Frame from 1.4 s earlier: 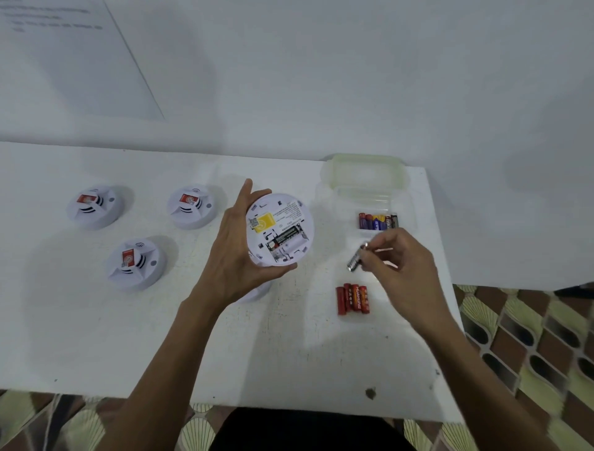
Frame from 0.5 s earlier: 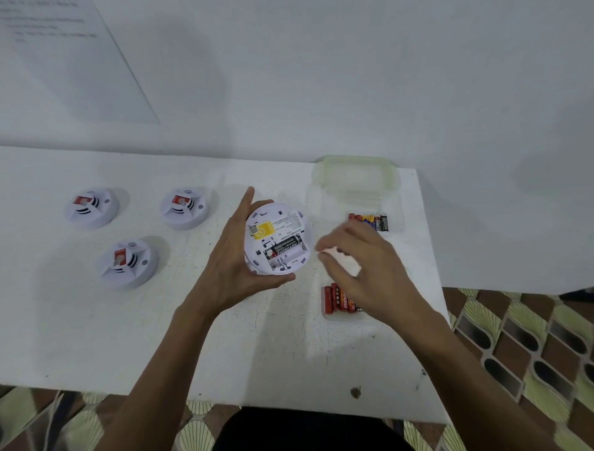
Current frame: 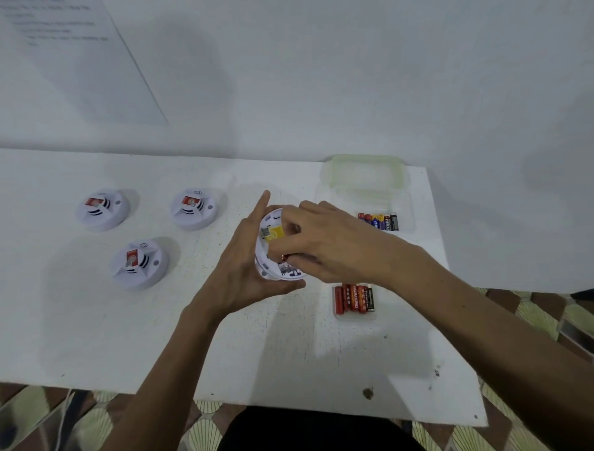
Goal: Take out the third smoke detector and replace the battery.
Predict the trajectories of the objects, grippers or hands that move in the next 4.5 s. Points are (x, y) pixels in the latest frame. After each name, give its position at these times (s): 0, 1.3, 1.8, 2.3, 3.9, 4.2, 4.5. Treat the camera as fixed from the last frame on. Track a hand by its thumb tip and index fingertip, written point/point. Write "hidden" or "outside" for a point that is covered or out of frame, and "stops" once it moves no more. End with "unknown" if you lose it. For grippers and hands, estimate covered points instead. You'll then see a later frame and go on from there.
white round smoke detector: (278, 245) (304, 239) (300, 237) (287, 238) (286, 239) (283, 237) (281, 236)
dark blue and red AA battery: (361, 217) (361, 217) (361, 217) (361, 219) (292, 246) (288, 244) (285, 243)
left hand: (308, 270)/(272, 194) (323, 269)/(285, 194) (318, 263)/(279, 192) (306, 264)/(267, 197) (304, 277)/(271, 198) (300, 272)/(268, 192) (302, 265)/(267, 191)
right hand: (289, 253)/(281, 255) (376, 283)/(377, 282) (374, 212)/(370, 205) (358, 222)/(360, 214) (321, 231)/(297, 228) (364, 216)/(360, 202) (368, 225)/(366, 216)

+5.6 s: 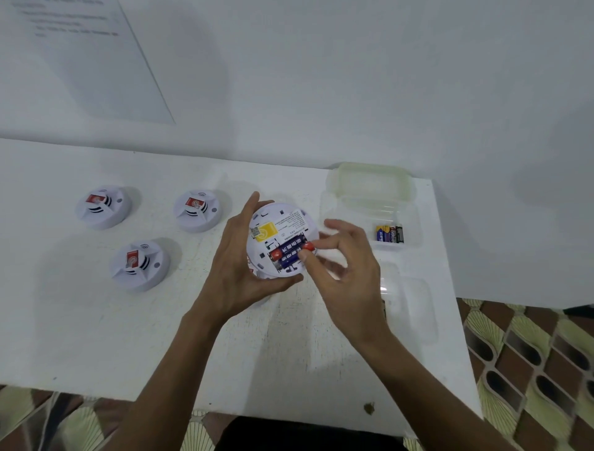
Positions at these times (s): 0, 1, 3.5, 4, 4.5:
white round smoke detector: (282, 239) (234, 236) hidden (222, 227) (227, 230)
white mounting plate: hidden (287, 235) (233, 229) (234, 228) (238, 228)
dark blue and red AA battery: (288, 246) (240, 241) hidden hidden hidden
dark blue and red AA battery: (297, 254) (246, 249) hidden hidden hidden
left hand: (307, 293)/(292, 217) (254, 261)/(212, 197) unknown
right hand: (304, 254)/(311, 245) (288, 225)/(290, 207) (221, 245)/(237, 216) (216, 240)/(242, 212) (238, 223)/(247, 197)

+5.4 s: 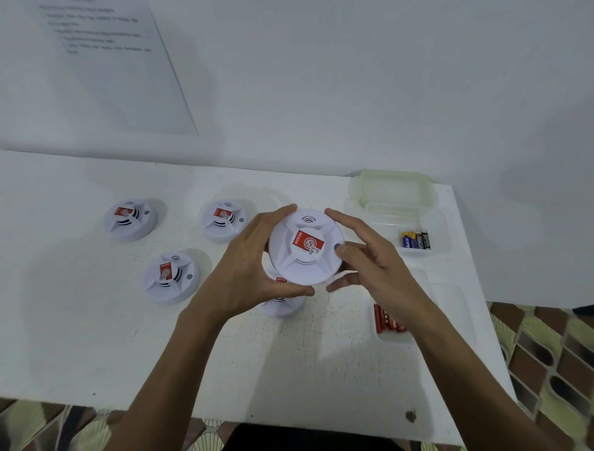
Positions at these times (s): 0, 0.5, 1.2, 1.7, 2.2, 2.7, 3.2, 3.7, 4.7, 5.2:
white round smoke detector: (306, 246) (310, 247) (311, 247) (310, 247) (314, 248) (316, 250) (316, 250) (316, 252) stops
left hand: (306, 280)/(290, 215) (314, 274)/(293, 215) (307, 270)/(299, 212) (307, 267)/(299, 215) (309, 285)/(299, 210) stops
right hand: (340, 247)/(325, 213) (339, 246)/(328, 215) (340, 247)/(329, 217) (331, 255)/(328, 213) (322, 286)/(329, 212) (324, 285)/(331, 213) (325, 284)/(331, 214) (325, 287)/(332, 216) stops

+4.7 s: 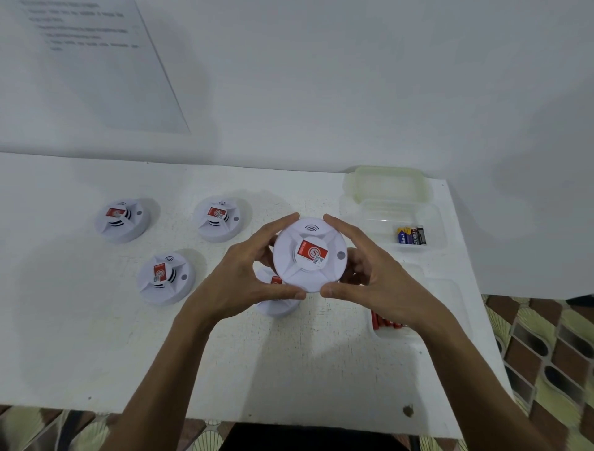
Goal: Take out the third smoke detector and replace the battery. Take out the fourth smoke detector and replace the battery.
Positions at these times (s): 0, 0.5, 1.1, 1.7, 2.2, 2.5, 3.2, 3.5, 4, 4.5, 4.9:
white round smoke detector: (310, 254) (309, 254) (303, 245) (294, 215) (301, 227) (296, 226) (308, 224) stops
white round smoke detector: (217, 219) (217, 219) (217, 219) (217, 219) (217, 219) (217, 219) (221, 216) (219, 211) (254, 227) (305, 243) (294, 247)
white mounting plate: hidden hidden hidden hidden hidden hidden hidden hidden (264, 223) (310, 243) (300, 248)
left hand: (304, 285)/(294, 217) (303, 284)/(293, 216) (299, 278)/(283, 208) (290, 240)/(279, 197) (293, 248)/(283, 211) (279, 236)/(278, 209) (224, 234)/(213, 199) (226, 238)/(215, 177) (267, 260)/(249, 193) (317, 275)/(280, 182) (311, 285)/(265, 183)
right hand: (320, 287)/(326, 216) (319, 288)/(326, 215) (309, 285)/(320, 209) (293, 238)/(306, 201) (298, 250)/(310, 220) (293, 222)/(302, 191) (235, 216)/(234, 205) (245, 206)/(238, 191) (264, 228)/(271, 210) (292, 273)/(319, 232) (296, 275)/(313, 217)

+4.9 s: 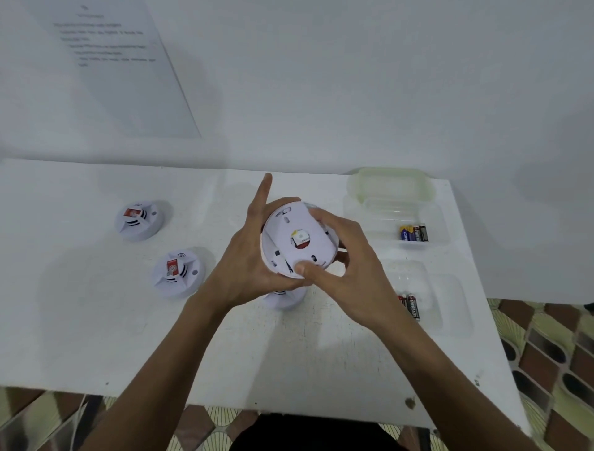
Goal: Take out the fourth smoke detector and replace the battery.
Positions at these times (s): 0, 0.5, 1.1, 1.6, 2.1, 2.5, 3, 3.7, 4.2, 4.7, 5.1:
white round smoke detector: (296, 240) (292, 238) (271, 245) (273, 245) (283, 244) (293, 247) (309, 250) (341, 261) (341, 264) (334, 268) (338, 273)
white mounting plate: (301, 240) (308, 237) (326, 258) (324, 271) (336, 277) stops
red AA battery: hidden (294, 265) (281, 262) (283, 261) (294, 262) (302, 265) (322, 269) (421, 308) stops
red AA battery: hidden (286, 255) (275, 253) (276, 253) (287, 256) (296, 263) (319, 264) (368, 273) (372, 277) (365, 286) (377, 286)
left hand: (312, 274)/(269, 180) (314, 272)/(270, 179) (287, 279)/(244, 195) (289, 275)/(246, 196) (306, 273)/(260, 189) (316, 278)/(275, 193) (333, 279)/(291, 205) (368, 288)/(329, 219) (368, 297)/(334, 215) (354, 302)/(320, 218) (364, 306)/(331, 222)
right hand: (297, 264)/(313, 211) (324, 240)/(321, 234) (346, 274)/(344, 275) (325, 265)/(327, 264) (295, 267)/(310, 255) (301, 265)/(317, 254) (326, 262)/(335, 260) (425, 296)/(421, 299) (370, 275)/(366, 271) (344, 284)/(337, 286) (352, 288)/(352, 286)

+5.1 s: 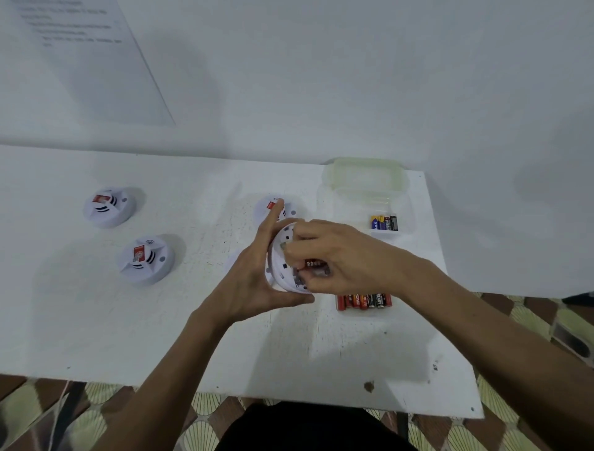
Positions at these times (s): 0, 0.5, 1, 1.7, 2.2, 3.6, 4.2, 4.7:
white round smoke detector: (295, 257) (298, 249) (305, 245) (295, 226) (287, 223) (282, 227) (286, 224) (291, 228)
red AA battery: (314, 264) (394, 272) (395, 289) (392, 284) stops
blue and yellow AA battery: (374, 222) (374, 222) (374, 222) (374, 222) (370, 209) (289, 243) (293, 234) (296, 236)
left hand: (314, 288)/(288, 206) (312, 281)/(298, 210) (322, 276)/(300, 210) (313, 252)/(295, 184) (305, 257)/(288, 184) (295, 261)/(293, 211) (300, 247)/(284, 184) (301, 252)/(286, 190)
right hand: (304, 270)/(303, 268) (390, 265)/(396, 264) (399, 278)/(395, 280) (378, 215)/(375, 202) (372, 207)/(375, 201) (298, 240)/(291, 240) (335, 207)/(326, 192) (387, 225)/(380, 208)

